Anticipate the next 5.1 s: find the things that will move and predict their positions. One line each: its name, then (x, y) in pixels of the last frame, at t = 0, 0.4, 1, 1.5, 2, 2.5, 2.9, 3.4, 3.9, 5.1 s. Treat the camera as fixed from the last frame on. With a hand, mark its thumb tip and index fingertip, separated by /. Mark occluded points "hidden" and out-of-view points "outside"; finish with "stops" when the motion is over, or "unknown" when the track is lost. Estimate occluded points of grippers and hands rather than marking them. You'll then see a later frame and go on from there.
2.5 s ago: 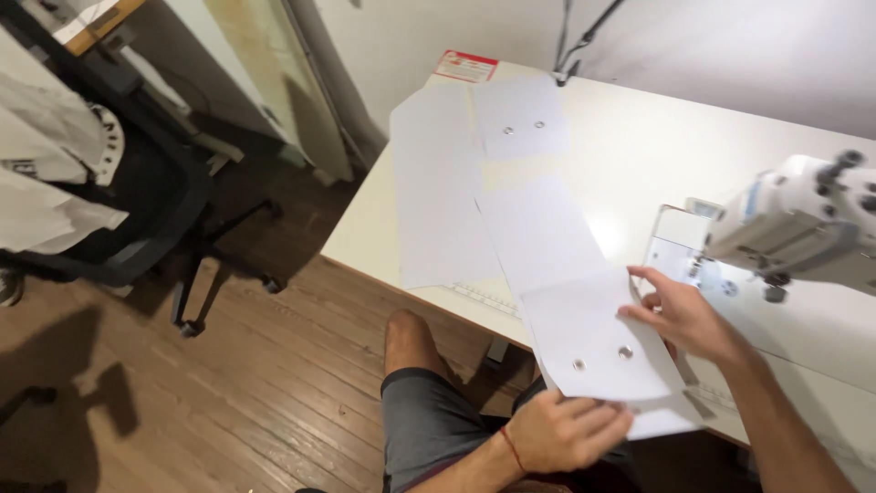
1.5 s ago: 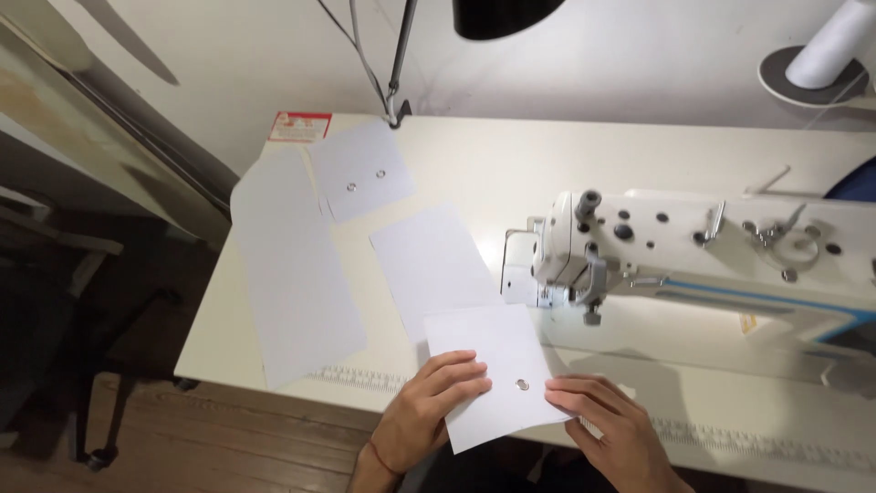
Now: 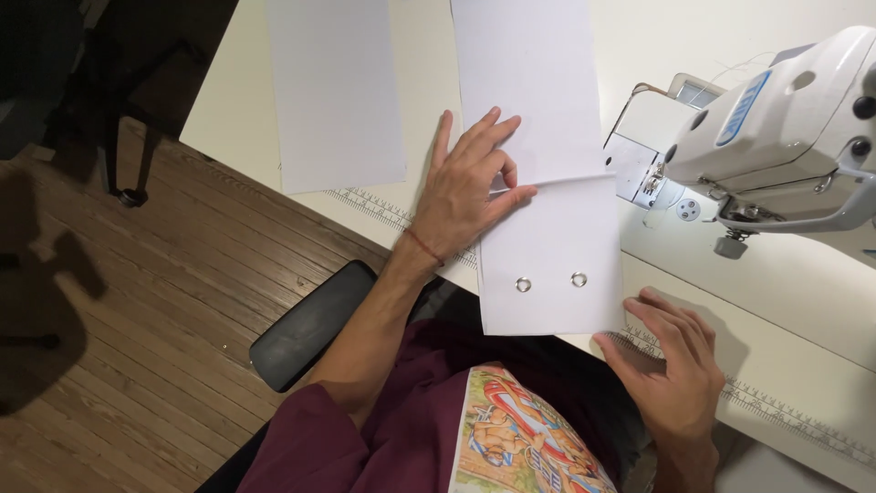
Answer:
long white fabric panel with two-eyelet pocket: (539, 157) (541, 159) (543, 162) (541, 163) (542, 163) (545, 164) (542, 168) (573, 166) (600, 151) (612, 140)
left hand: (534, 193)/(507, 190) (531, 193)/(503, 190) (527, 193)/(502, 190) (529, 192)/(505, 191) (526, 193)/(503, 190) (519, 163)/(512, 159) (580, 178)/(587, 114) (607, 181)/(631, 122) (631, 174)/(672, 128) (634, 170)/(682, 135)
right hand: (602, 327)/(631, 308) (604, 331)/(628, 310) (607, 332)/(624, 315) (606, 333)/(626, 314) (610, 331)/(617, 323) (612, 330)/(616, 326) (611, 333)/(618, 324) (604, 343)/(620, 329) (578, 351)/(606, 323) (557, 348)/(594, 317)

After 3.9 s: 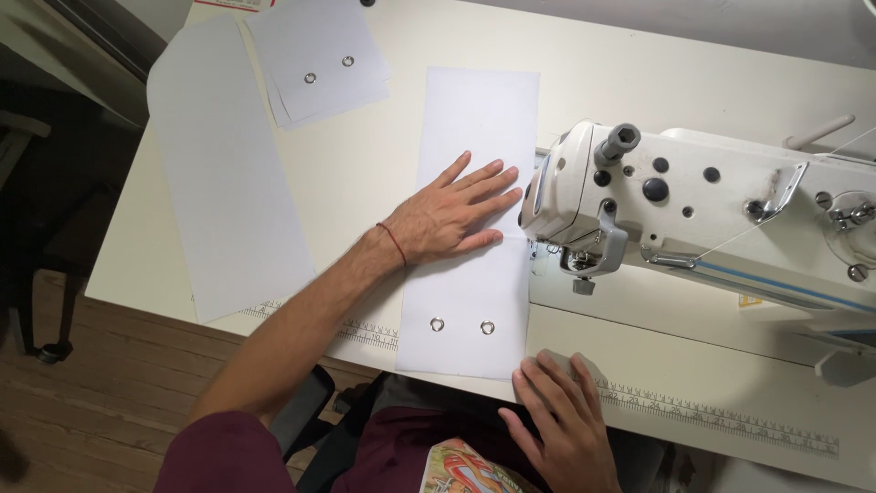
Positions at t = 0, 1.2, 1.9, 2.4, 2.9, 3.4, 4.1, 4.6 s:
long white fabric panel with two-eyelet pocket: (472, 223) (479, 212) (479, 211) (479, 210) (478, 210) (479, 205) (473, 217) (470, 222)
left hand: (503, 236)/(524, 192) (503, 233)/(533, 196) (502, 230)/(531, 199) (501, 230)/(526, 201) (501, 231)/(525, 201) (498, 266)/(512, 228) (485, 346)/(508, 264) (497, 353)/(518, 252)
right hand: (501, 407)/(515, 375) (485, 410)/(504, 371) (481, 411)/(504, 370) (476, 416)/(503, 371) (477, 416)/(503, 370) (499, 405)/(518, 370) (492, 412)/(499, 376) (491, 415)/(499, 380)

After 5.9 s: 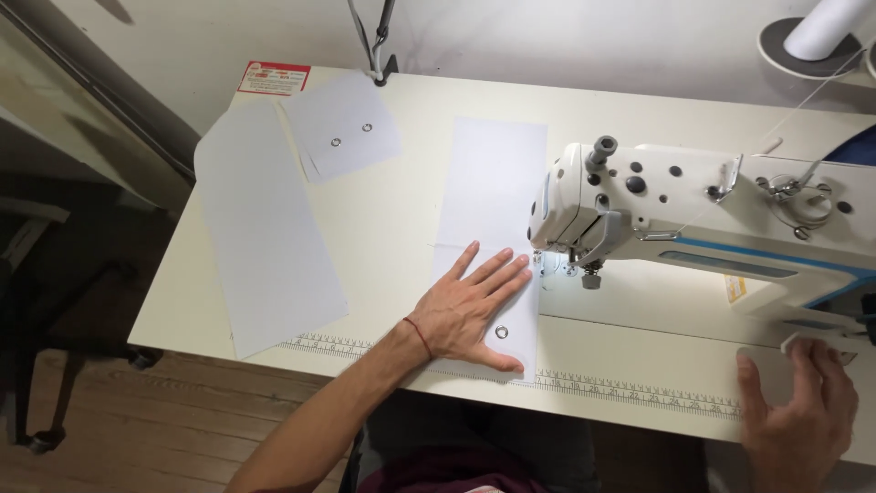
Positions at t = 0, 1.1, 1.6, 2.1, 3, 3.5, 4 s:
long white fabric panel with two-eyelet pocket: (487, 241) (489, 233) (490, 219) (490, 209) (495, 185) (497, 175) (499, 162)
left hand: (519, 375)/(533, 273) (520, 360)/(529, 258) (519, 348)/(527, 248) (518, 335)/(522, 243) (519, 306)/(529, 223) (524, 294)/(536, 205) (532, 279)/(550, 222)
right hand: (749, 359)/(795, 344) (522, 411)/(527, 371) (517, 396)/(526, 358) (522, 374)/(526, 342) (526, 347)/(527, 314) (538, 331)/(533, 297) (536, 309)/(529, 285)

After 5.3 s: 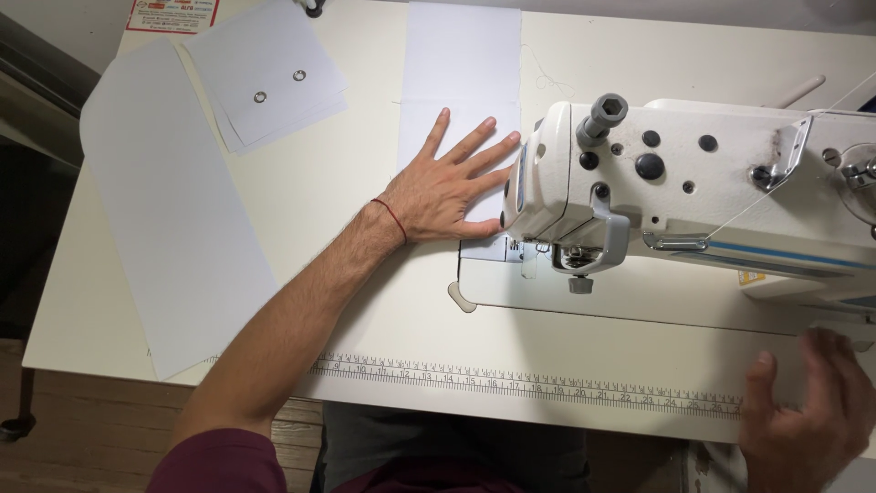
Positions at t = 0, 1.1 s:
left hand: (503, 229)/(519, 172) (513, 230)/(534, 184)
right hand: (774, 356)/(818, 332) (759, 344)/(795, 333)

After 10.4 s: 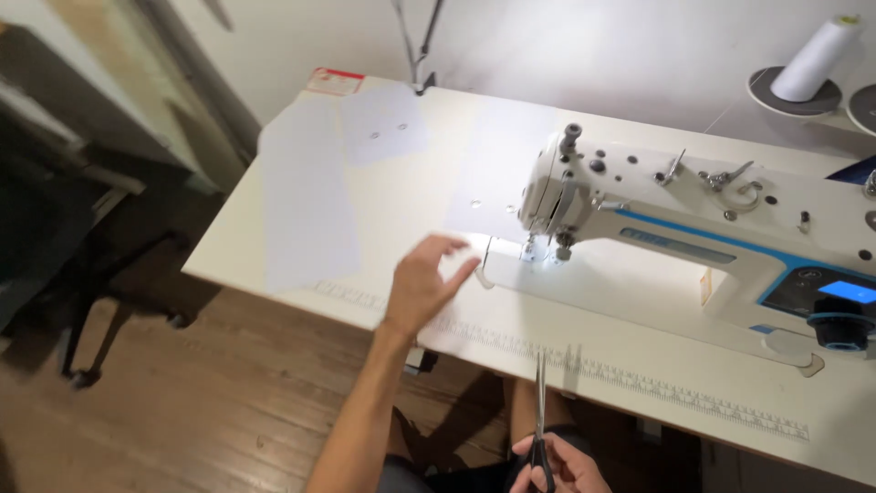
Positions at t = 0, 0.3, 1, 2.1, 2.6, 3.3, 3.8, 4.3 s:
long white fabric panel with two-eyelet pocket: (495, 164) (506, 161) (469, 134) (555, 367) (565, 375) (580, 387) (602, 324) (593, 316)
black-handled scissors: (539, 431) (526, 398) (496, 323) (661, 346) (638, 392) (602, 369) (572, 367) (548, 360)
left hand: (478, 262)/(467, 246) (501, 219)/(466, 158) (458, 157)/(450, 152) (546, 418)/(523, 385) unknown

